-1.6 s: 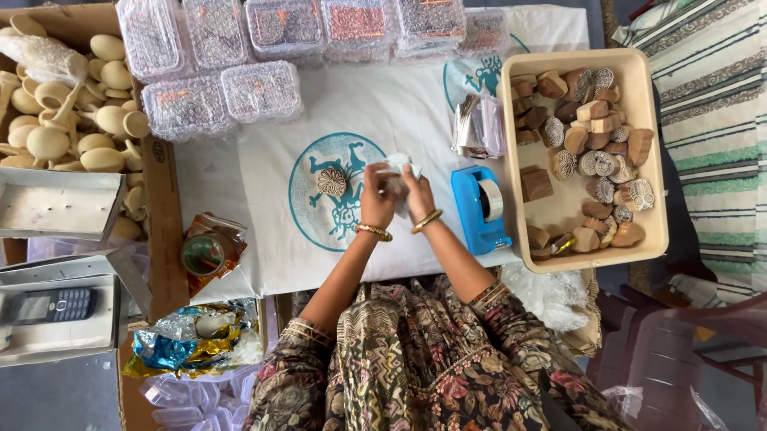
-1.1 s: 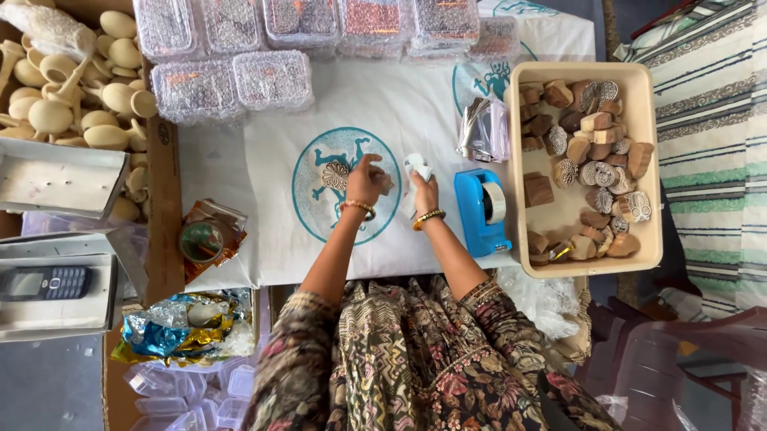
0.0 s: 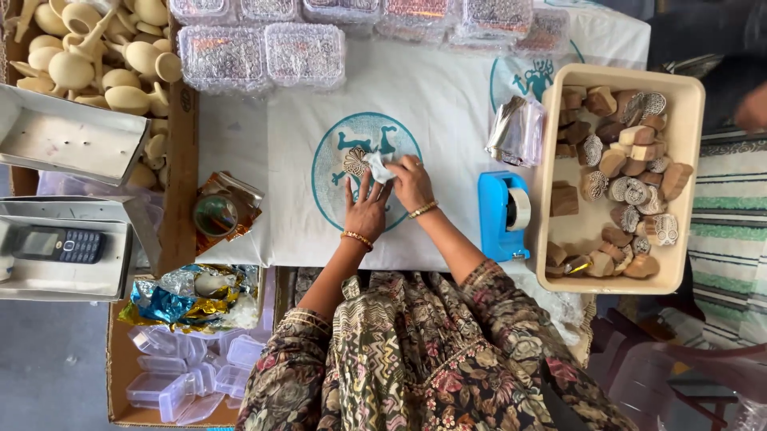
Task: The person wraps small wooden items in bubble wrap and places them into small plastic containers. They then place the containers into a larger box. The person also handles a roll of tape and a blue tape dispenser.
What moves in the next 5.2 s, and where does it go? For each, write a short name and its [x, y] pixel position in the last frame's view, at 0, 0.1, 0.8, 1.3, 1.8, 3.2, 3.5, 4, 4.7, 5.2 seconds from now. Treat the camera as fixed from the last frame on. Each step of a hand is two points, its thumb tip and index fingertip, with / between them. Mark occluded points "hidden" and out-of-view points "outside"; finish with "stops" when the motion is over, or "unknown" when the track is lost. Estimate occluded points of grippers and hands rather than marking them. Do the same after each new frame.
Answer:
white wiping cloth: [379, 168] [386, 172] [393, 154] [386, 173] [409, 154] [380, 165] [387, 158] [404, 154] [385, 156] [386, 163]
rounded carved wooden block: [356, 162] [356, 162] [356, 162] [356, 162] [356, 162] [364, 168] [368, 167] [382, 170] [381, 178] [387, 186]
small star-shaped wooden block: hidden hidden [385, 172] [391, 172] [396, 173] [390, 149] stops
left hand: [382, 203]/[389, 180] [380, 205]/[387, 186] [390, 201]/[389, 171] [391, 184]/[381, 168] [402, 174]/[390, 150] [367, 172]/[362, 164] [376, 167]/[369, 160] [380, 167]/[373, 155] [377, 165]/[365, 152] [387, 178]/[384, 172]
right hand: [399, 175]/[390, 165] [402, 173]/[391, 165] [401, 167]/[401, 155] [402, 184]/[400, 172] [416, 168]/[416, 157] [392, 176]/[390, 165] [398, 174]/[397, 165] [409, 168]/[408, 159] [398, 172]/[397, 156] [401, 174]/[400, 160]

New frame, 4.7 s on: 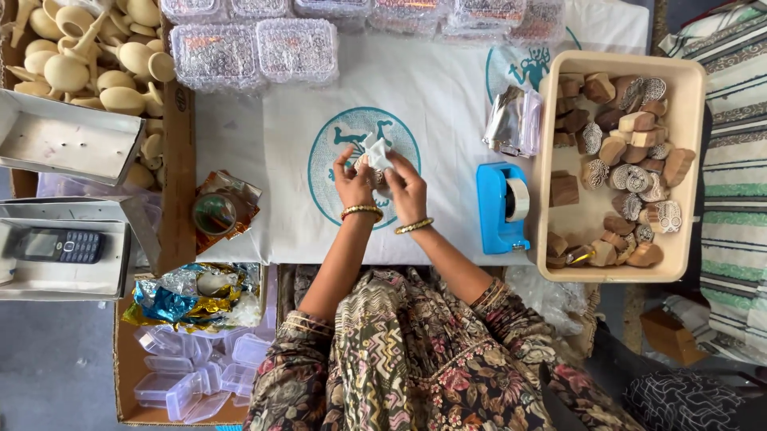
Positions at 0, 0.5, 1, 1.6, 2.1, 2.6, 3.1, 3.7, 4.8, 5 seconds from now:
white wiping cloth: [378, 153] [378, 160] [390, 158] [371, 165] [381, 154] [391, 168] [403, 165] [367, 156] [389, 149] [368, 161]
left hand: [370, 163]/[358, 150] [381, 175]/[377, 169] [385, 174]/[366, 157] [364, 166]/[365, 155] [379, 173]/[376, 164] [373, 172]/[352, 157] [347, 158]/[353, 147] [350, 162]/[368, 153] [371, 160]/[379, 154] [360, 164]/[374, 149]
right hand: [390, 169]/[390, 152] [394, 171]/[392, 156] [401, 165]/[399, 155] [384, 175]/[391, 168] [385, 163]/[387, 157] [391, 168]/[395, 161] [400, 160]/[396, 152] [375, 167]/[374, 144] [398, 162]/[397, 145] [385, 173]/[378, 153]

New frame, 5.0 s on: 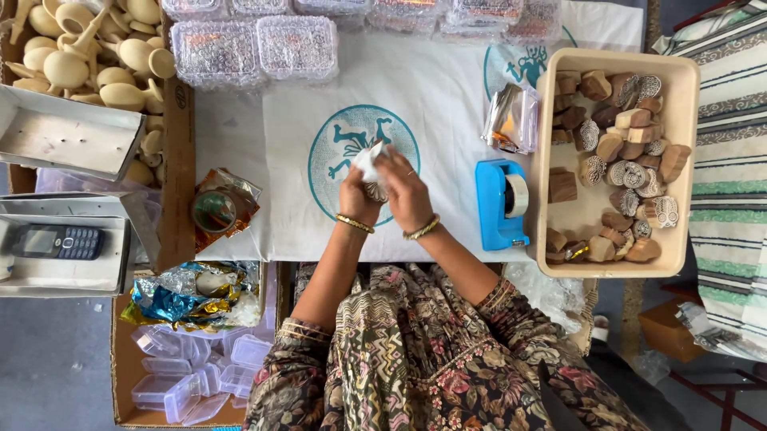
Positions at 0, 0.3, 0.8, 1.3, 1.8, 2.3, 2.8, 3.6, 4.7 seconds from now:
white wiping cloth: [369, 162] [362, 171] [365, 180] [362, 173] [367, 183] [364, 172] [397, 170] [392, 168] [396, 159]
rounded carved wooden block: [374, 187] [372, 190] [369, 196] [369, 197] [369, 198] [368, 191] [381, 171] [361, 157] [363, 156]
left hand: [361, 164]/[375, 150] [359, 169]/[367, 150] [356, 175]/[360, 160] [350, 171]/[365, 159] [328, 167]/[367, 163] [334, 166]/[367, 164] [369, 159]/[378, 150] [369, 155]/[348, 139] [365, 189]/[344, 148]
right hand: [386, 173]/[380, 153] [381, 184]/[369, 165] [383, 187]/[370, 172] [378, 187]/[367, 174] [382, 190]/[369, 177] [377, 189]/[365, 178] [399, 177]/[398, 164] [405, 172]/[404, 157] [402, 170]/[401, 150]

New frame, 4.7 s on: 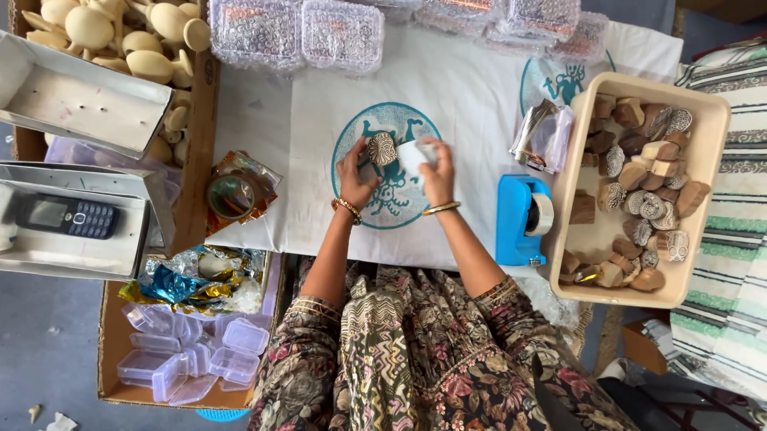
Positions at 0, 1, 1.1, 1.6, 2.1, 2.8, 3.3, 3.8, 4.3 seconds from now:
white wiping cloth: [415, 156] [365, 141] [373, 141] [379, 139] [382, 156] [368, 122] [381, 166] [353, 136] [379, 162]
rounded carved wooden block: [381, 148] [368, 170] [369, 169] [364, 160] stops
small star-shaped wooden block: [422, 145] [422, 145] [422, 145] [422, 145] [422, 145] [422, 145] [423, 170] [462, 140] [462, 140]
left hand: [379, 182]/[363, 138] [382, 180]/[365, 160] [382, 178]/[365, 161] [375, 179]/[353, 160] [364, 172]/[356, 137] [360, 171]/[353, 140] [368, 169]/[360, 147] [362, 165]/[342, 134] [369, 169]/[359, 147]
right hand: [419, 167]/[421, 147] [381, 161]/[377, 141] [385, 168]/[374, 148] [383, 163]/[376, 139] [380, 177]/[379, 153] [370, 148]/[359, 137] [375, 184]/[385, 168] [363, 162]/[351, 152] [380, 173]/[386, 153]

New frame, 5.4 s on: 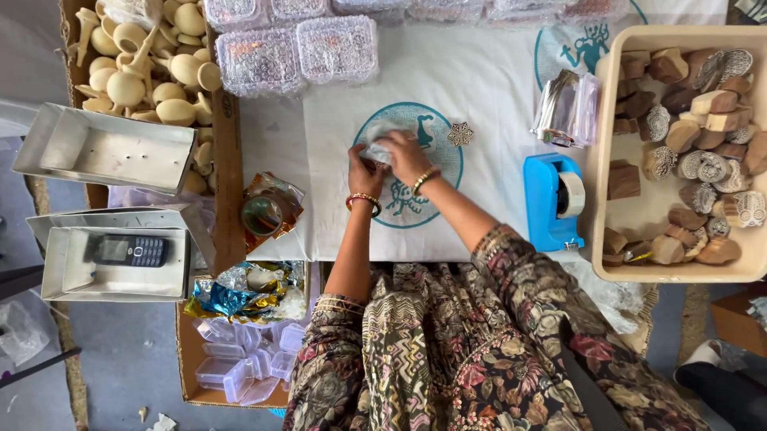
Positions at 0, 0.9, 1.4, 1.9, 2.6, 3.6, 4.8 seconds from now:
white wiping cloth: [379, 150] [369, 159] [373, 163] [403, 153] [393, 169] [467, 174] [467, 174]
rounded carved wooden block: [370, 162] hidden hidden [381, 171] [380, 176] [404, 146] [390, 148]
small star-shaped wooden block: [460, 134] [460, 134] [460, 134] [460, 134] [460, 134] [448, 130] [417, 145]
left hand: [385, 166]/[366, 147] [386, 174]/[359, 156] [388, 176]/[362, 158] [389, 177]/[375, 158] [388, 186]/[377, 167] [411, 156]/[402, 125] [398, 168]/[385, 129]
right hand: [390, 155]/[380, 138] [387, 171]/[373, 163] [386, 169]/[376, 163] [404, 177]/[397, 161] [408, 193]/[391, 181] [448, 146]/[456, 136] [411, 163]/[409, 129]

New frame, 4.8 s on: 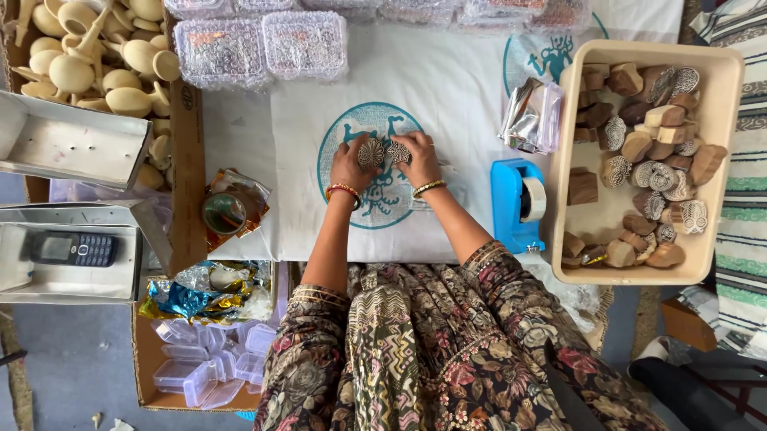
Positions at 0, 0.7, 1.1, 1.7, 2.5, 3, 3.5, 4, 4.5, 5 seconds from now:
silver and orange foil pouch: [243, 194] [243, 194] [243, 194] [243, 194] [243, 194] [243, 194] [244, 194] [260, 180] [286, 190] [373, 164]
left hand: [379, 173]/[367, 134] [351, 215]/[328, 192] [346, 217]/[322, 197] [354, 218]/[332, 198] [334, 235]/[315, 211] [293, 255]/[273, 238] [296, 238]/[280, 214] [302, 233]/[283, 210] [324, 225]/[302, 205] [374, 199]/[350, 181]
right hand: [393, 169]/[392, 135] [444, 192]/[447, 171] [480, 202]/[497, 172] [696, 267]/[723, 266] [647, 211]/[654, 208] [303, 225]/[292, 207] [261, 198]/[269, 188] [274, 190]/[283, 191] [324, 186]/[329, 193] [394, 181]/[395, 190]

